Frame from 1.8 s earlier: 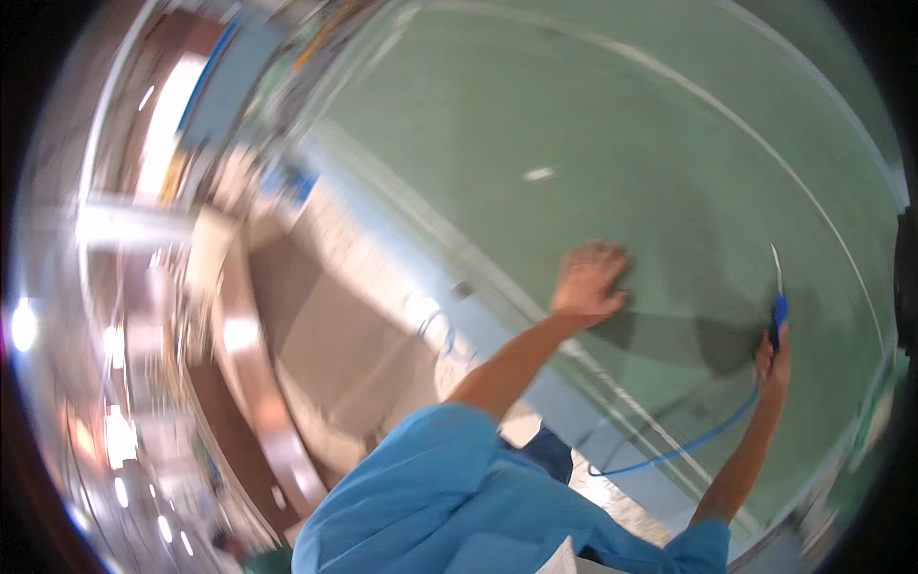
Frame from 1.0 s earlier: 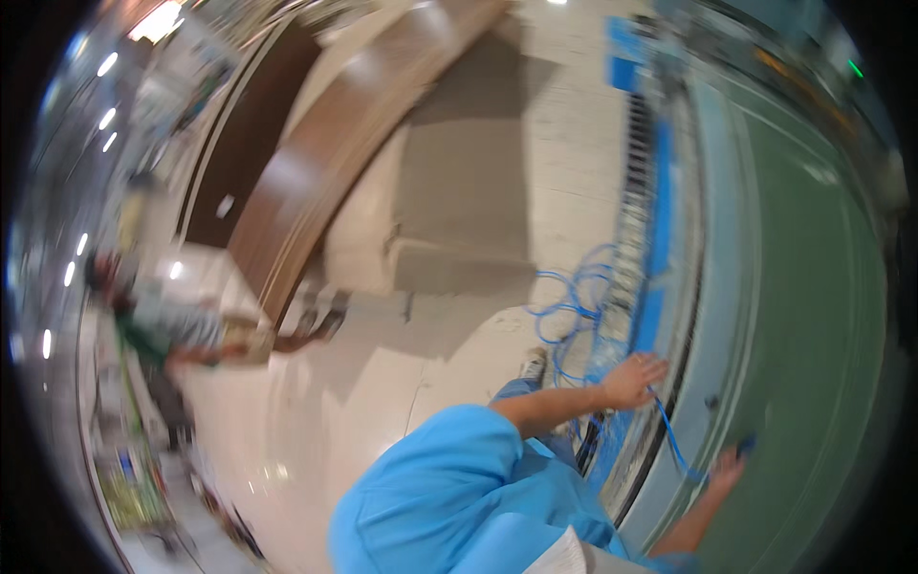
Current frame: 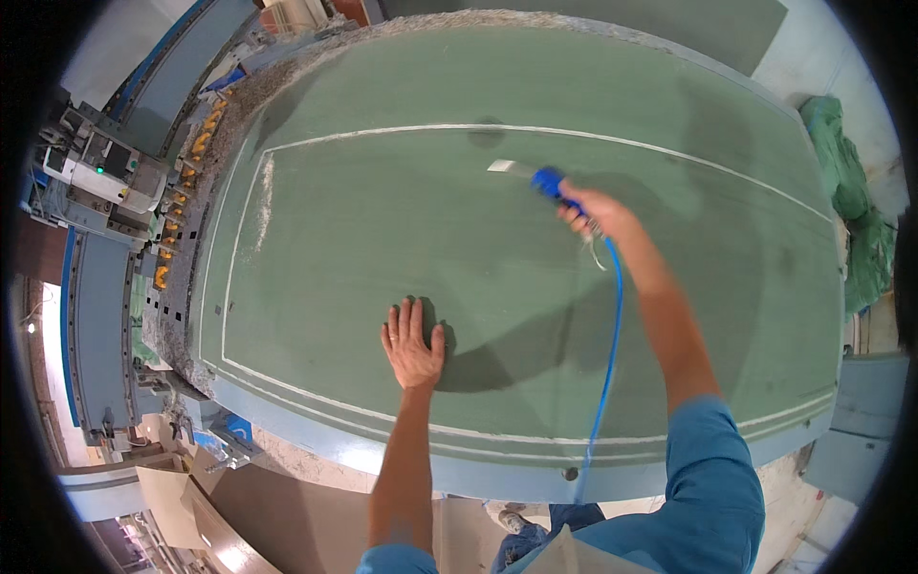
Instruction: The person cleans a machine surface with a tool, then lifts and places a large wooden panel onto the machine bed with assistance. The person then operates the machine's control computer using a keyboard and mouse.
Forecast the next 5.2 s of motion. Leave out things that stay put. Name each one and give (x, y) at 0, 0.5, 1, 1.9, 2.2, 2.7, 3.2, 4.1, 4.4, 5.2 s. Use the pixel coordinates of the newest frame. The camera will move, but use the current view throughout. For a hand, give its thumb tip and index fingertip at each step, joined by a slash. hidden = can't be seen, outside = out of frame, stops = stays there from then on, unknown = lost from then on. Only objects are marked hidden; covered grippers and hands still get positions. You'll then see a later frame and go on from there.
blue air blow gun with hose: (549, 184) (503, 94) (481, 232) (285, 240) (300, 184) (419, 140) (320, 325) (226, 485) (250, 457) outside
right hand: (572, 184)/(574, 211) (516, 93)/(506, 109) (521, 214)/(544, 240) (322, 220)/(319, 246) (336, 168)/(324, 191) (445, 131)/(435, 136) (378, 294)/(397, 314) (252, 474)/(255, 466) (271, 460)/(272, 456) (236, 572)/(236, 570)

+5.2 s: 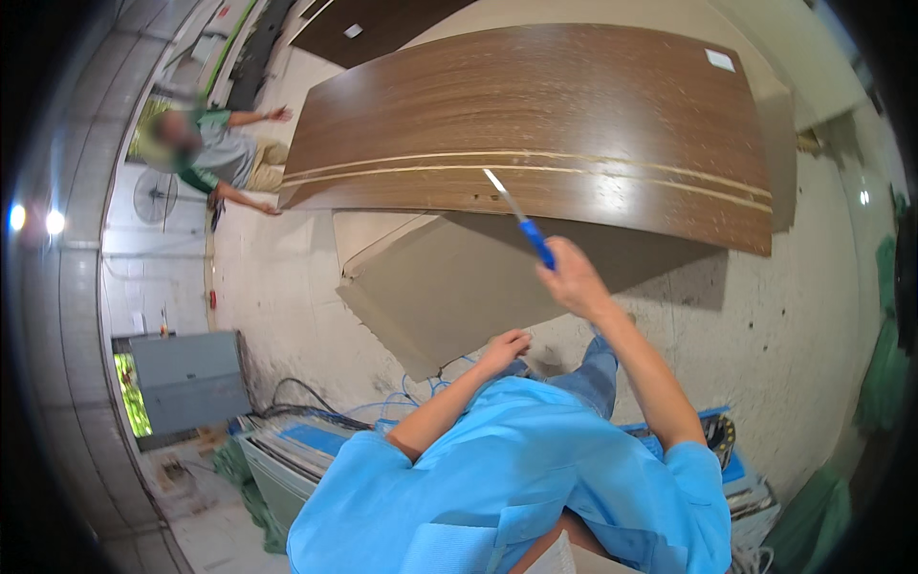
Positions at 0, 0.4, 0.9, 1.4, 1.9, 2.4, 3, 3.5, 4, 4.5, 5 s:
blue air blow gun with hose: (534, 238) (365, 208) (466, 203) (527, 148) (697, 197) (776, 307) (794, 274) hidden hidden hidden hidden
large brown wooden door panel with two light grooves: (524, 129) (524, 129) (524, 129) (524, 129) (524, 129) (524, 129) (609, 133) (610, 152) (571, 192) (507, 218) (435, 232)
left hand: (527, 336)/(532, 339) (427, 406)/(435, 407) (415, 425)/(426, 427) (404, 363)/(415, 365) (500, 397)/(505, 401) (649, 284)/(651, 292) (735, 266)/(741, 273) (734, 294)/(738, 292) (739, 369)/(747, 354) (627, 345)/(628, 311) (525, 361)/(541, 331)
right hand: (540, 265)/(552, 252) (373, 224)/(368, 200) (451, 214)/(473, 199) (523, 165)/(529, 144) (689, 204)/(706, 198) (766, 320)/(777, 315) (767, 129)/(760, 147) (764, 126)/(749, 144) (758, 202)/(733, 223) (710, 168)/(681, 180) (659, 176)/(652, 193)

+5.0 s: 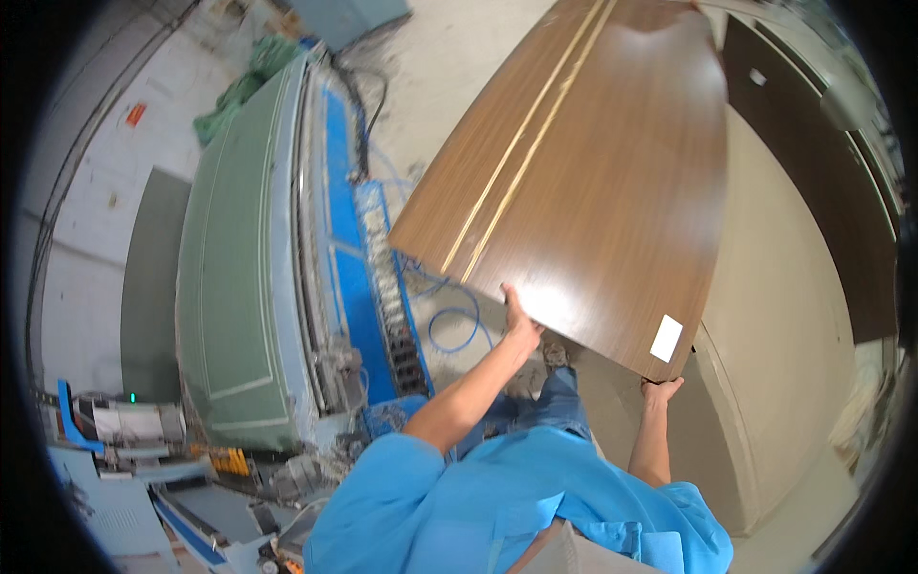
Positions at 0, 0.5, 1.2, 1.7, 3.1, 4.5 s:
large brown wooden door panel with two light grooves: (595, 172) (552, 149) (507, 58) (485, 3) outside (333, 48)
left hand: (501, 285)/(528, 293) (432, 188)/(456, 204) (407, 84)/(418, 98) (411, 27)/(416, 43) unknown
right hand: (683, 375)/(665, 372) (656, 361)/(647, 347) (553, 205)/(548, 213) (472, 77)/(472, 91) (396, 34)/(400, 46) (258, 91)/(270, 100)

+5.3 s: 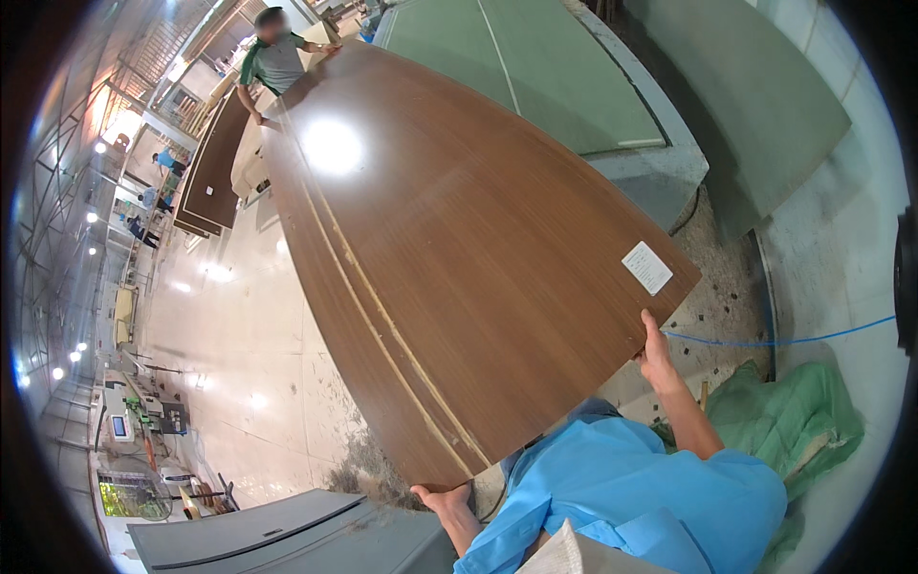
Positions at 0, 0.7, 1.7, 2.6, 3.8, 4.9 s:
large brown wooden door panel with two light grooves: (445, 237) (447, 177) (465, 117) (477, 102) (464, 93) (467, 98)
left hand: (407, 488)/(423, 464) (393, 406)/(410, 382) (388, 312)/(408, 296) (393, 269)/(416, 267) (396, 243)/(425, 246) (383, 257)/(412, 265)
right hand: (644, 312)/(634, 319) (628, 257)/(621, 272) (622, 201)/(618, 223) (630, 196)/(624, 217) (570, 198)/(562, 217) (552, 196)/(547, 221)

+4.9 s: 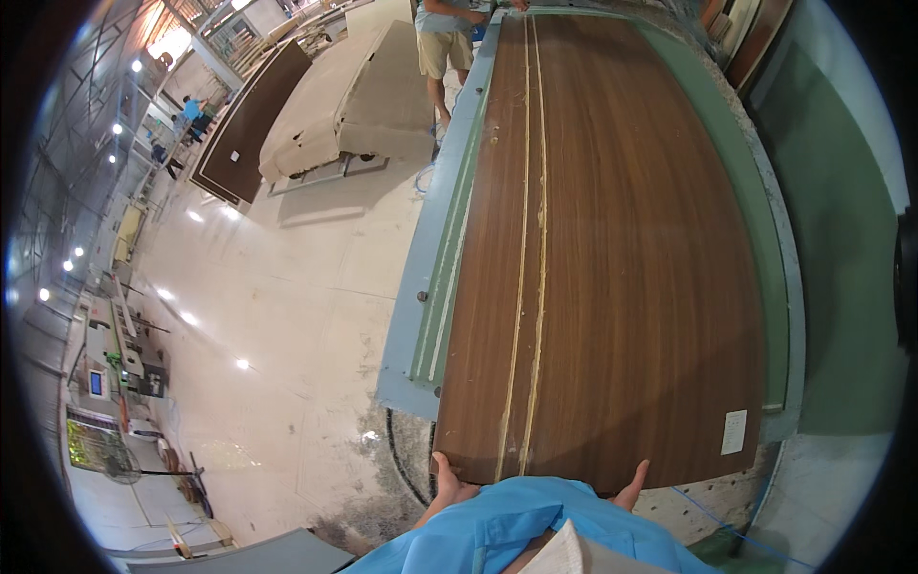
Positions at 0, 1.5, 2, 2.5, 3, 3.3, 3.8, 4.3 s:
large brown wooden door panel with two light grooves: (602, 244) (515, 210) (444, 260) (428, 253) (577, 292) (534, 289) (559, 328) (538, 349)
left hand: (433, 451)/(462, 450) (449, 404)/(480, 401) (459, 368)/(487, 369) (447, 362)/(463, 367) (410, 303)/(410, 303) (425, 282)/(425, 286) (436, 290)/(427, 284) (433, 292)/(416, 280)
right hand: (651, 461)/(628, 459) (663, 412)/(643, 417) (669, 379)/(655, 389) (633, 379)/(621, 386) (746, 363)/(752, 374) (738, 361)/(744, 372) (731, 365)/(732, 380) (735, 361)/(743, 373)

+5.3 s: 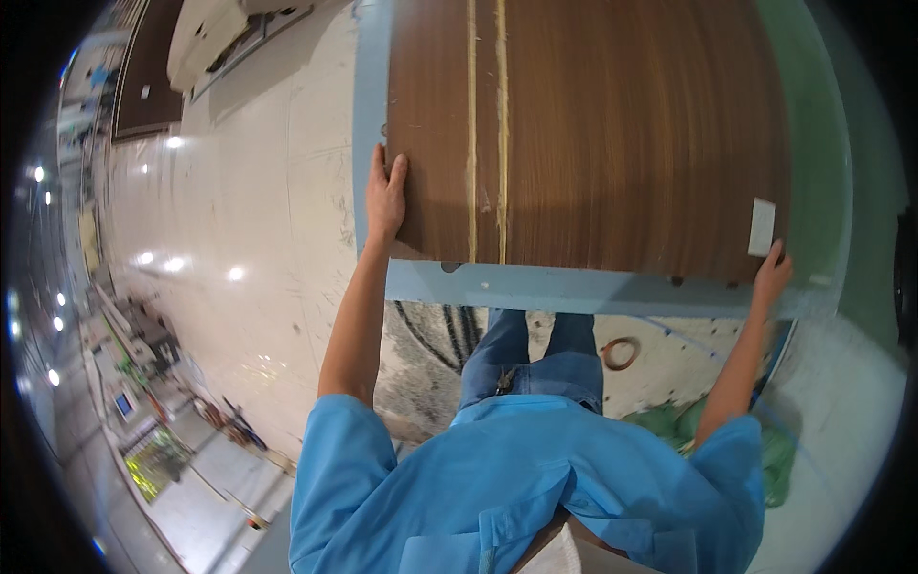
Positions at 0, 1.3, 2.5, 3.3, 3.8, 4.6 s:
large brown wooden door panel with two light grooves: (588, 122) (585, 91) outside stops
left hand: (403, 156)/(380, 145) (399, 444)/(405, 442) (253, 262)/(255, 260) (240, 292)/(246, 286) (236, 301)/(243, 298) (246, 385)/(250, 382)
right hand: (779, 242)/(786, 250) (494, 188)/(548, 164) (305, 365)/(321, 382) (286, 385)/(283, 383) (256, 373)/(260, 370) (230, 390)/(233, 390)

